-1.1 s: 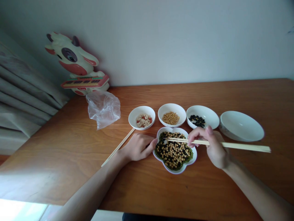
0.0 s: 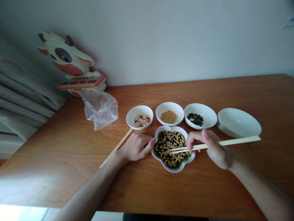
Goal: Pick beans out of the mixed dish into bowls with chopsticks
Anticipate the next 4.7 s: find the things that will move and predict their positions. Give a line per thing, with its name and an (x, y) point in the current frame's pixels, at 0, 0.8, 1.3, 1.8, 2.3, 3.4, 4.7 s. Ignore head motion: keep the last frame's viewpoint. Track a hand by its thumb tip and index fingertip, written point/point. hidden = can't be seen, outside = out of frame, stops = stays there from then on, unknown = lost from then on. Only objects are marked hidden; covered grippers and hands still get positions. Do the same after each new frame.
pair of wooden chopsticks: (208, 145) (208, 146) (222, 136) (213, 144) (207, 147) (216, 129) (203, 145)
right hand: (204, 131)/(192, 153) (204, 133)/(192, 155) (241, 121)/(204, 130) (217, 125)/(198, 151) (205, 132)/(191, 154) (228, 109)/(200, 125) (200, 129)/(189, 153)

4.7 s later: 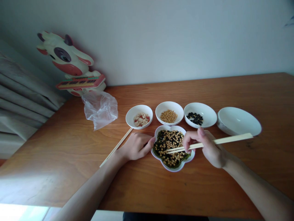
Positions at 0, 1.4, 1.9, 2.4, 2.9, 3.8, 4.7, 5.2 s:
pair of wooden chopsticks: (203, 144) (202, 145) (221, 127) (208, 144) (199, 149) (198, 151) (195, 152) (197, 156)
right hand: (200, 128)/(189, 152) (198, 130)/(188, 153) (240, 109)/(204, 123) (212, 127)/(191, 150) (197, 135)/(183, 155) (195, 139)/(182, 156) (188, 140)/(178, 157) (190, 145)/(179, 159)

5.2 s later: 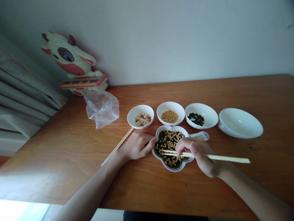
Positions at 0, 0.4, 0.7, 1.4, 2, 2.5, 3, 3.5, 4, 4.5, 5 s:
pair of wooden chopsticks: (198, 156) (199, 157) (200, 156) (197, 151) (199, 151) (200, 152) (199, 153) (203, 156) (223, 142) (219, 135) (223, 142)
right hand: (191, 145)/(180, 159) (194, 147)/(180, 161) (196, 145)/(182, 160) (194, 136)/(181, 157) (197, 135)/(184, 158) (199, 136)/(183, 157) (196, 139)/(182, 158) (200, 143)/(183, 160) (258, 132)/(209, 138) (220, 119)/(198, 132) (214, 130)/(200, 141)

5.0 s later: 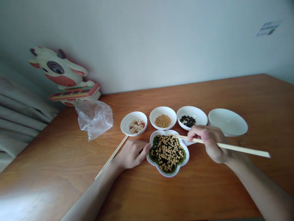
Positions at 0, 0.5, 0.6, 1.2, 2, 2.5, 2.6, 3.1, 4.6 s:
pair of wooden chopsticks: (210, 143) (201, 149) (199, 149) (196, 152) (201, 151) (199, 151) (199, 152) (200, 154) (197, 156)
right hand: (201, 132)/(191, 144) (194, 135)/(186, 157) (192, 136)/(185, 158) (188, 141)/(180, 159) (194, 137)/(184, 158) (191, 140)/(184, 158) (191, 141)/(184, 159) (190, 144)/(182, 161) (186, 143)/(180, 161)

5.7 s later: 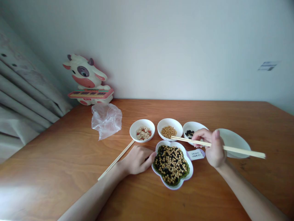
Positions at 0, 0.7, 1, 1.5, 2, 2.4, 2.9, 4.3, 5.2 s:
pair of wooden chopsticks: (211, 145) (201, 174) (201, 178) (201, 180) (202, 174) (200, 166) (200, 165) (202, 164) (217, 156)
right hand: (216, 131)/(192, 143) (197, 167)/(184, 177) (194, 171)/(183, 180) (195, 177)/(182, 180) (195, 160)/(185, 175) (198, 151)/(185, 170) (197, 149)/(185, 170) (190, 154)/(186, 165) (206, 144)/(200, 159)

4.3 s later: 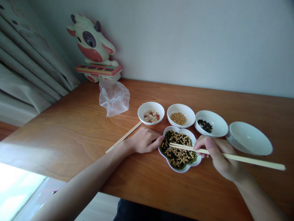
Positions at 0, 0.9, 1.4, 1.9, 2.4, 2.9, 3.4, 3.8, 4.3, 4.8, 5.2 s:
pair of wooden chopsticks: (217, 154) (239, 149) (240, 153) (235, 154) (239, 152) (235, 151) (236, 151) (234, 153) (231, 151) stops
right hand: (203, 142)/(195, 152) (226, 134)/(213, 149) (226, 138)/(213, 154) (222, 138)/(210, 156) (232, 136)/(213, 155) (230, 135)/(211, 156) (233, 134)/(211, 155) (229, 136)/(210, 156) (225, 134)/(208, 154) (223, 138)/(205, 156) (220, 136)/(207, 155)

